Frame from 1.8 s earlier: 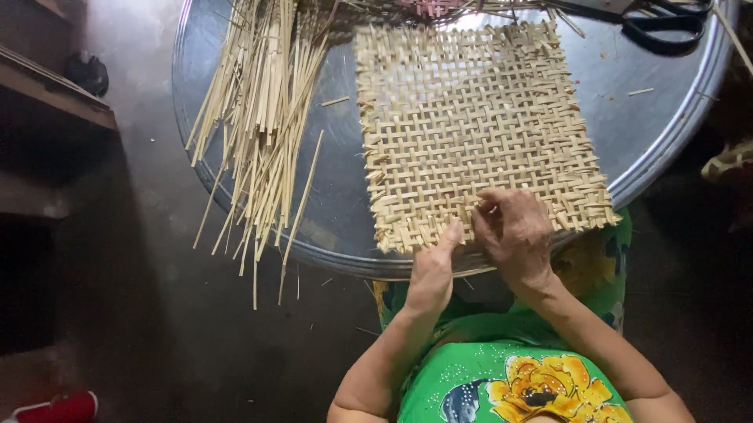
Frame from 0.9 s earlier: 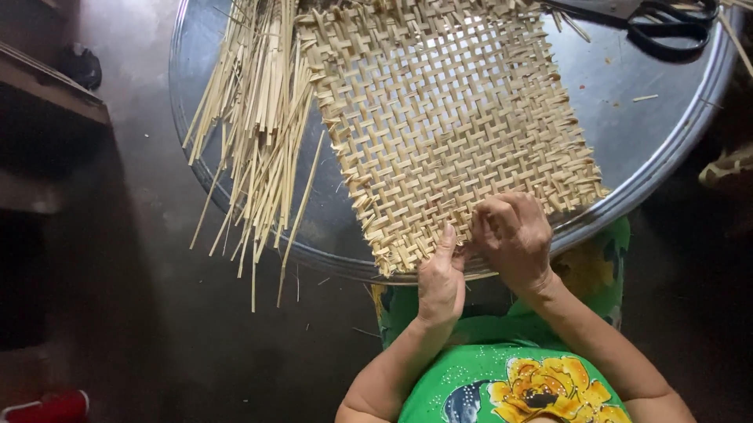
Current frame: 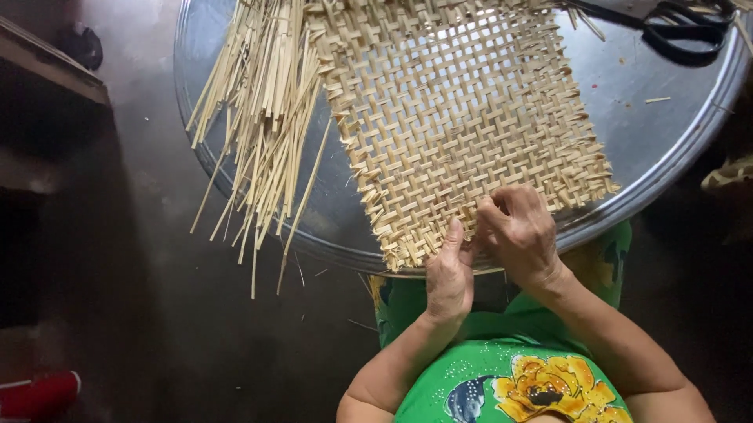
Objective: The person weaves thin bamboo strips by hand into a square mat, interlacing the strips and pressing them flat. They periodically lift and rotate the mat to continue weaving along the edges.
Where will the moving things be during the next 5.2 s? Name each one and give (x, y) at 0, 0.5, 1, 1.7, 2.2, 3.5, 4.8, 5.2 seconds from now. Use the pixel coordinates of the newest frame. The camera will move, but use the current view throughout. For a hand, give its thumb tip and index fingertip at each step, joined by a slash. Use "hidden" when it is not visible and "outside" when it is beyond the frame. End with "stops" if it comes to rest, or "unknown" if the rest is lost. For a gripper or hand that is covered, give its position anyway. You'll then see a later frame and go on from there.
square woven bamboo mat: (454, 120) (452, 122) (456, 121) (447, 119) (455, 122) (452, 129) (477, 117) (475, 124)
left hand: (464, 228)/(481, 225) (469, 228)/(485, 228) (461, 235)/(476, 235) (452, 230)/(469, 239) (472, 225)/(482, 221) (462, 245)/(459, 232) (470, 219)/(483, 227) (480, 229)/(494, 236)
right hand: (490, 205)/(484, 210) (489, 209)/(485, 210) (489, 211)/(476, 201) (489, 200)/(474, 195) (486, 214)/(488, 214) (485, 203)/(484, 207) (487, 205)/(489, 211) (502, 205)/(510, 209)

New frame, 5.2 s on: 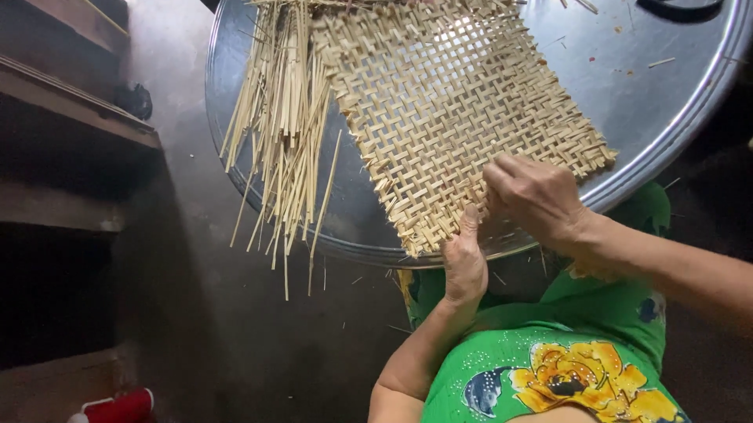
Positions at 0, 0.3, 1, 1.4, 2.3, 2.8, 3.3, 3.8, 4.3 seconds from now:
square woven bamboo mat: (456, 120) (452, 117) (483, 127) (463, 129) (469, 125) (465, 130) (460, 133) (470, 120) (465, 117)
left hand: (474, 215)/(488, 222) (466, 213)/(479, 219) (470, 216)/(483, 214) (470, 240)/(474, 223) (484, 220)/(490, 210) (475, 252)/(480, 229) (483, 246)/(486, 224) (481, 226)/(495, 209) (467, 239)/(466, 229)
right hand: (490, 185)/(497, 186) (525, 156)/(532, 159) (471, 210)/(464, 197) (483, 201)/(476, 201) (497, 210)/(485, 200) (480, 201)/(482, 195) (483, 208)/(476, 209) (482, 222)/(487, 216) (475, 202)/(487, 206)

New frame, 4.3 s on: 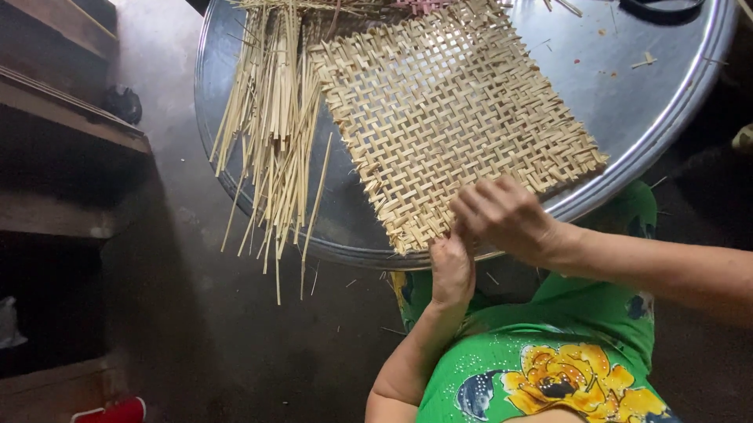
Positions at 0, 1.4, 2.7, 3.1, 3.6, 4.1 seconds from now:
square woven bamboo mat: (451, 123) (459, 124) (451, 130) (430, 141) (446, 144) (497, 143)
left hand: (460, 241)/(460, 231) (473, 228)/(476, 228) (468, 224)/(471, 215) (450, 221)/(460, 215) (445, 261)/(419, 216) (475, 194)/(460, 137)
right hand: (458, 202)/(469, 205) (479, 203)/(474, 202) (492, 171)/(489, 165) (542, 200)/(531, 137) (582, 137)/(555, 135) (585, 144)/(578, 154)

